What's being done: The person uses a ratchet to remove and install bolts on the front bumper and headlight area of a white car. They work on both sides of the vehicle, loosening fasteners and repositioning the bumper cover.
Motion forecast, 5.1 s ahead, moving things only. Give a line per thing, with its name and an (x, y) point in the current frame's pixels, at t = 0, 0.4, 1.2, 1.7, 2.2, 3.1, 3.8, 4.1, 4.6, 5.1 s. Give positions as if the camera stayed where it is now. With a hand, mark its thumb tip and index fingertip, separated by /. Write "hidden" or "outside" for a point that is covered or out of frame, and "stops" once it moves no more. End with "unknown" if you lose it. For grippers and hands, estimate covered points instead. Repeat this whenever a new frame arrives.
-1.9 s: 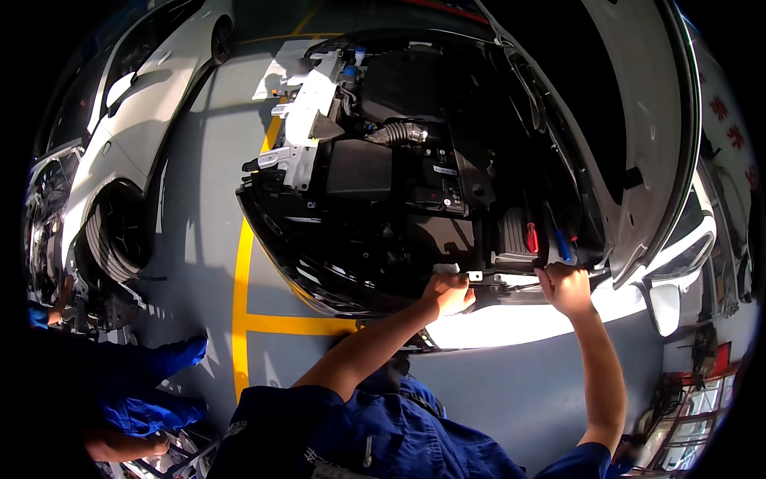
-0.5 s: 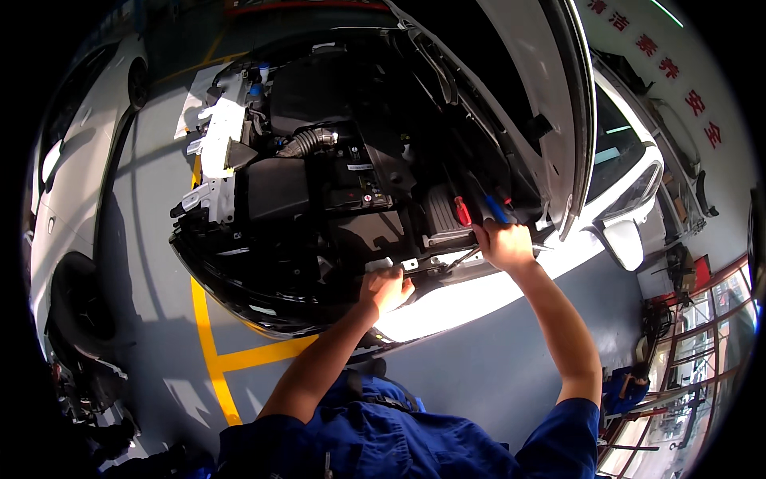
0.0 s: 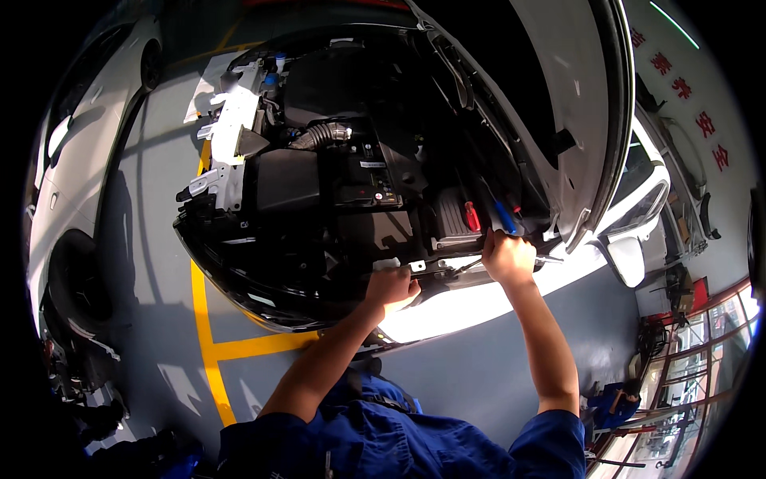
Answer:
chrome ratchet with extension bar and socket: (472, 265) (470, 272) (472, 267) (459, 263) (431, 319) (185, 376) (118, 300) (138, 238) (184, 192) (209, 196)
left hand: (415, 281)/(402, 283) (415, 281)/(402, 281) (411, 281)/(402, 288) (319, 377)/(323, 375) (330, 383)/(338, 381) (161, 396)/(164, 387) (98, 331)/(100, 322) (111, 256)/(117, 252) (185, 193)/(182, 197) (208, 209)/(220, 209)
right hand: (493, 233)/(494, 225) (480, 266)/(499, 262) (483, 235)/(494, 247) (481, 255)/(489, 248) (455, 316)/(462, 304) (201, 364)/(205, 359) (128, 279)/(131, 275) (153, 228)/(152, 220) (179, 190)/(178, 176) (198, 182)/(203, 176)

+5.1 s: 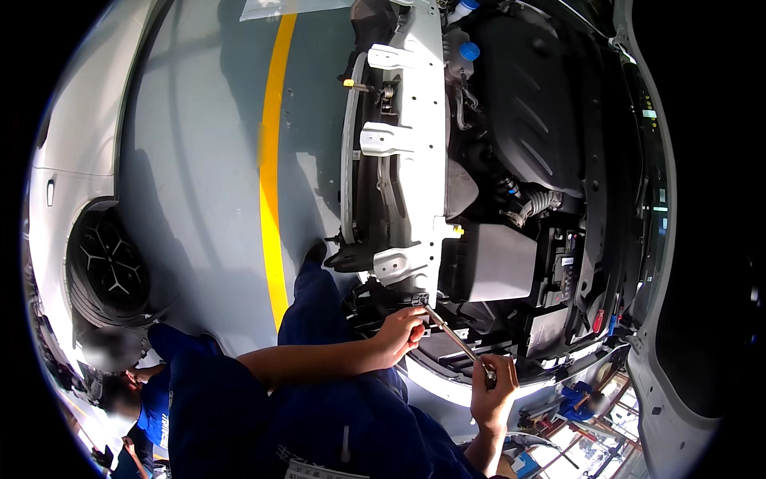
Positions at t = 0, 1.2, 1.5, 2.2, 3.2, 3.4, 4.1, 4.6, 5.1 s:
chrome ratchet with extension bar and socket: (462, 346) (448, 311) (450, 306) (447, 308) (447, 315) stops
left hand: (423, 322)/(431, 311) (397, 290)/(393, 286) (395, 291)/(392, 288) (401, 291)/(389, 294) (400, 289)/(389, 294) (400, 289)/(389, 294) (401, 289)/(389, 294) (395, 286)/(386, 275) (390, 281)/(379, 274)
right hand: (479, 365)/(485, 358) (465, 326)/(465, 313) (470, 314)/(473, 298) (470, 324)/(470, 311) (461, 332)/(469, 319) (464, 327)/(471, 315) (460, 329)/(471, 314) (468, 321)/(476, 309) (461, 330)/(473, 318)

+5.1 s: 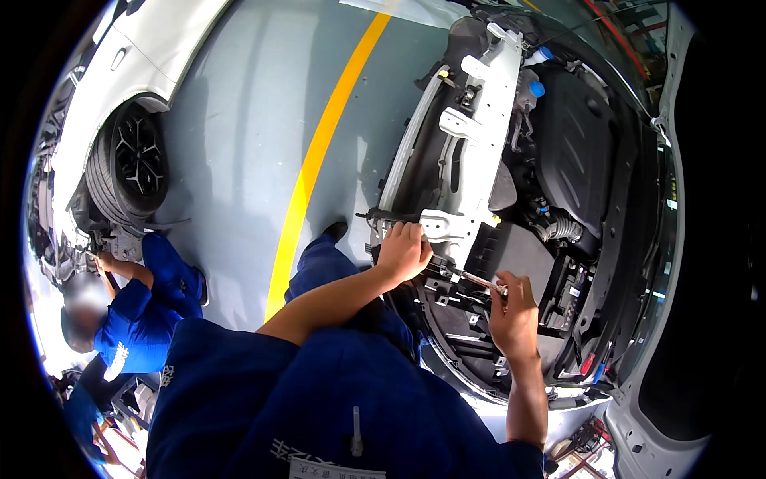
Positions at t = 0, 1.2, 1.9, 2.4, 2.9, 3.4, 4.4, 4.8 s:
left hand: (425, 243)/(419, 232) (436, 242)/(420, 236) (436, 243)/(421, 236) (435, 243)/(420, 237) (433, 242)/(417, 237) (432, 245)/(417, 245) stops
right hand: (491, 287)/(505, 275) (505, 277)/(512, 265) (511, 272)/(519, 259) (501, 276)/(508, 261) (497, 279)/(506, 263) (494, 282)/(505, 274) (500, 282)/(509, 270) (493, 283)/(506, 278)

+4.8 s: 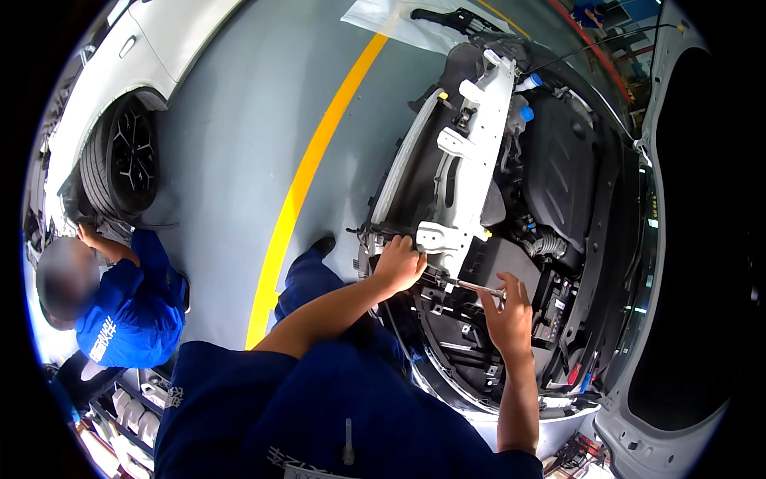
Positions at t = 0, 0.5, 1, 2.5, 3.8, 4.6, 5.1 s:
left hand: (425, 257)/(411, 262) (426, 257)/(412, 261) (425, 257)/(411, 262) (429, 265)/(419, 267) (426, 272)/(426, 266) stops
right hand: (490, 288)/(501, 283) (491, 287)/(502, 279) (489, 287)/(498, 278) (495, 298)/(499, 284) (476, 301)/(479, 290) (493, 288)/(503, 294) (488, 277)/(500, 286)

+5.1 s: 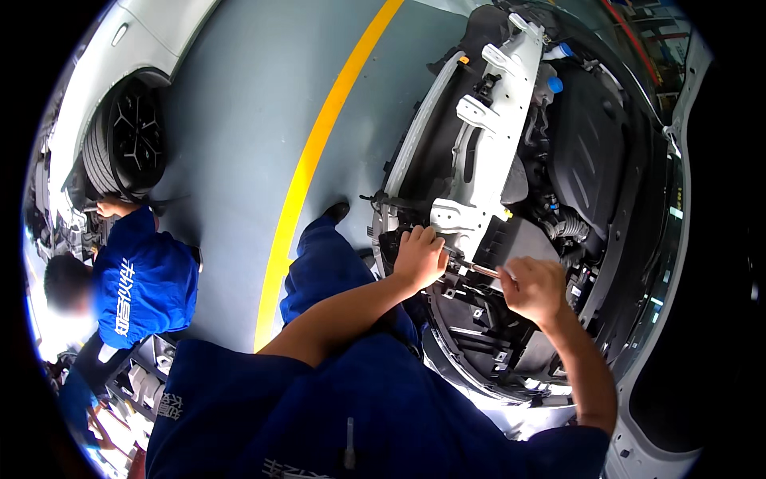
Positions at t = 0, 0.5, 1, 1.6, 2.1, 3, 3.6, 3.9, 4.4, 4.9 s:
chrome ratchet with extension bar and socket: (483, 269) (484, 274) hidden hidden (366, 422) outside (432, 472) (446, 463) (445, 441) (459, 411)
left hand: (441, 253)/(440, 245) (446, 251)/(440, 250) (391, 212)/(399, 212) (357, 260)/(362, 262) (330, 341)/(335, 341) (413, 458)/(418, 458) (446, 440)/(439, 441) (457, 432)/(456, 433) (448, 423)/(451, 424) (473, 389)/(473, 392)
right hand: (504, 270)/(515, 280) (505, 287)/(519, 296) (506, 270)/(514, 279) (500, 331)/(516, 331) (389, 440)/(398, 439) outside outside (446, 475)/(444, 475) (443, 447)/(442, 447) (447, 421)/(450, 418)

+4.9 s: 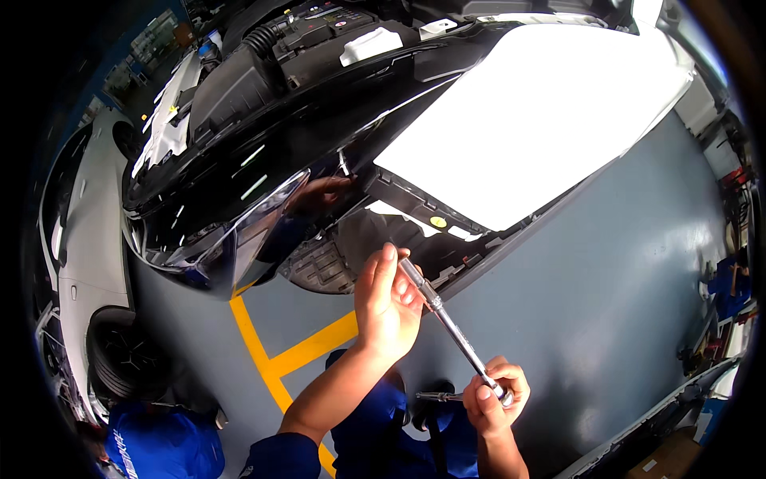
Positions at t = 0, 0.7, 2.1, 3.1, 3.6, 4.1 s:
chrome ratchet with extension bar and socket: (460, 339) (471, 288) (463, 304) (477, 306) (480, 300) (488, 299)
left hand: (385, 250)/(405, 258) (412, 228)/(420, 200) (442, 252)/(462, 260) (455, 260)/(479, 262) (456, 258)/(477, 262) (455, 249)/(479, 256)
right hand: (483, 389)/(489, 377) (489, 331)/(495, 326) (460, 344)/(467, 327) (486, 332)/(487, 304) (496, 323)/(491, 312) (502, 320)/(489, 299)

